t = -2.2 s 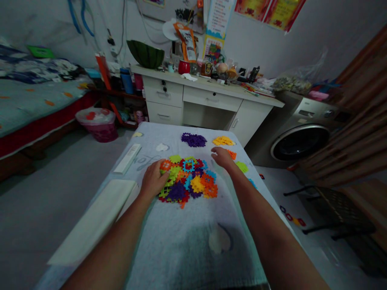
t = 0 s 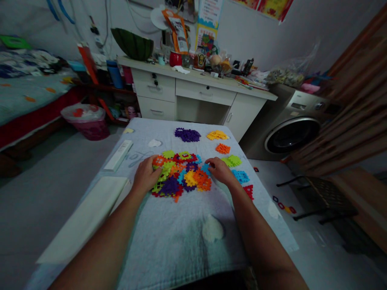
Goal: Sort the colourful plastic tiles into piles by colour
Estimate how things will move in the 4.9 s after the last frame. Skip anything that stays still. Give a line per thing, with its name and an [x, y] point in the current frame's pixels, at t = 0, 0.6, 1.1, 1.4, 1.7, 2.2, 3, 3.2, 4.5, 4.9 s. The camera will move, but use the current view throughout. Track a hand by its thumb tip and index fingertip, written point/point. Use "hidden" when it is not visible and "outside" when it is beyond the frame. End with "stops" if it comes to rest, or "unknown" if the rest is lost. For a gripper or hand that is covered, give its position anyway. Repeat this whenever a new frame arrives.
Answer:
blue plastic tile: [206, 168] [246, 170] [243, 176] [243, 176] [243, 176] hidden hidden hidden hidden hidden
blue gear ring tile: [192, 167] [192, 167] [192, 167] [192, 167] [197, 158] [208, 161] [238, 175] [238, 174] [235, 176] [235, 176]
red gear tile: [193, 159] [193, 159] [193, 159] [193, 159] [193, 159] [193, 159] [193, 159] [193, 159] [225, 159] [243, 187]
right hand: [211, 168]/[205, 163] [251, 169]/[249, 165] [249, 172]/[246, 170] [218, 163]/[216, 161] [202, 163]/[198, 153] [213, 165]/[209, 157] [243, 181]/[238, 170] [241, 179]/[236, 167] [229, 165]/[225, 158] [245, 192]/[239, 181]

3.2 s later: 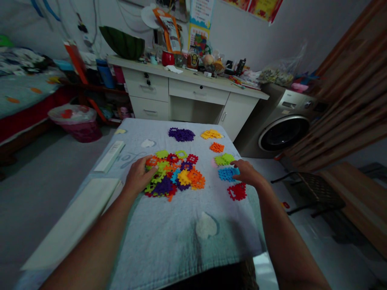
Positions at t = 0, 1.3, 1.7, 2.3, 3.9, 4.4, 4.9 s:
red gear tile: [192, 160] [216, 157] [235, 185] [239, 192] hidden [233, 190] [233, 190]
orange gear tile: [195, 176] [195, 176] [195, 176] [195, 176] [204, 155] [210, 150] [216, 147]
right hand: [234, 176]/[230, 165] [222, 163]/[218, 156] [237, 189]/[232, 178] [242, 195]/[243, 187] [210, 152]/[208, 152] unknown

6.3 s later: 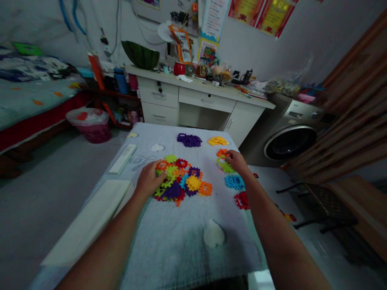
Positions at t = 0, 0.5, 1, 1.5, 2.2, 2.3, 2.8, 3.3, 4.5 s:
purple gear tile: [194, 172] [194, 172] [195, 171] [200, 167] [202, 166] [202, 165] [201, 165] [189, 148] hidden
right hand: [226, 158]/[223, 156] [230, 162]/[227, 159] [198, 175]/[196, 167] [205, 168]/[204, 165] [205, 169]/[204, 163] [202, 169]/[204, 162] [202, 166]/[204, 163] [193, 149]/[192, 147] [172, 159]/[173, 149]

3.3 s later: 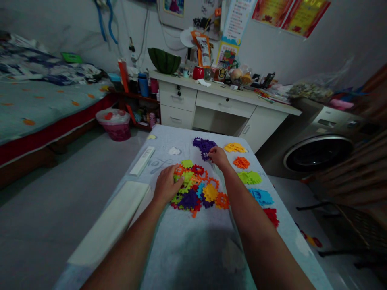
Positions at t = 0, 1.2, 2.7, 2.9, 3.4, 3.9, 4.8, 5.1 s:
purple gear tile: [206, 154] hidden [198, 150] stops
lime green gear tile: [187, 164] [188, 163] [248, 177] stops
yellow plastic tile: hidden hidden [213, 184] [213, 184] [213, 187] [217, 182] [232, 147] [234, 147]
right hand: [210, 155]/[209, 153] [189, 165]/[190, 154] [259, 176]/[258, 173] [246, 175]/[244, 171] [211, 199]/[210, 184] [225, 181]/[221, 181] [234, 146]/[235, 146] unknown

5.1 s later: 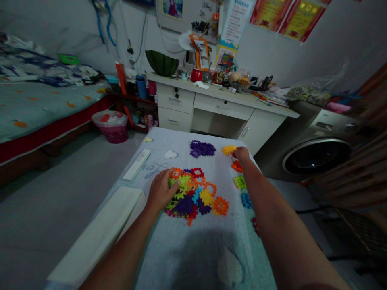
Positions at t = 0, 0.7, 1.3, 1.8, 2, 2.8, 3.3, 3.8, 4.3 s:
red ring tile: [197, 172] [198, 174] [213, 174] [260, 220] [266, 233] [270, 235] stops
orange gear tile: [221, 206] [221, 206] [221, 206] [221, 206] [221, 206] [222, 207] [224, 204] [241, 170] [236, 165]
left hand: [177, 182]/[175, 171] [177, 182]/[176, 172] [177, 182]/[175, 172] [181, 188]/[180, 178] [178, 186]/[176, 177] stops

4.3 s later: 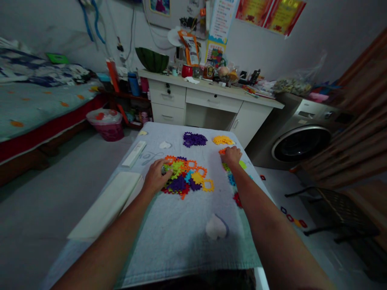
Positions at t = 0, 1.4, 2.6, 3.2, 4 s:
yellow gear tile: [198, 178] [201, 171] [223, 139] stops
left hand: [171, 170]/[170, 164] [174, 170]/[171, 163] [174, 171]/[172, 163] [178, 180]/[174, 163] [182, 191]/[179, 163]
right hand: [222, 153]/[225, 152] [203, 172]/[202, 173] [225, 135]/[226, 135] [205, 156]/[204, 156] [182, 157]/[181, 154]

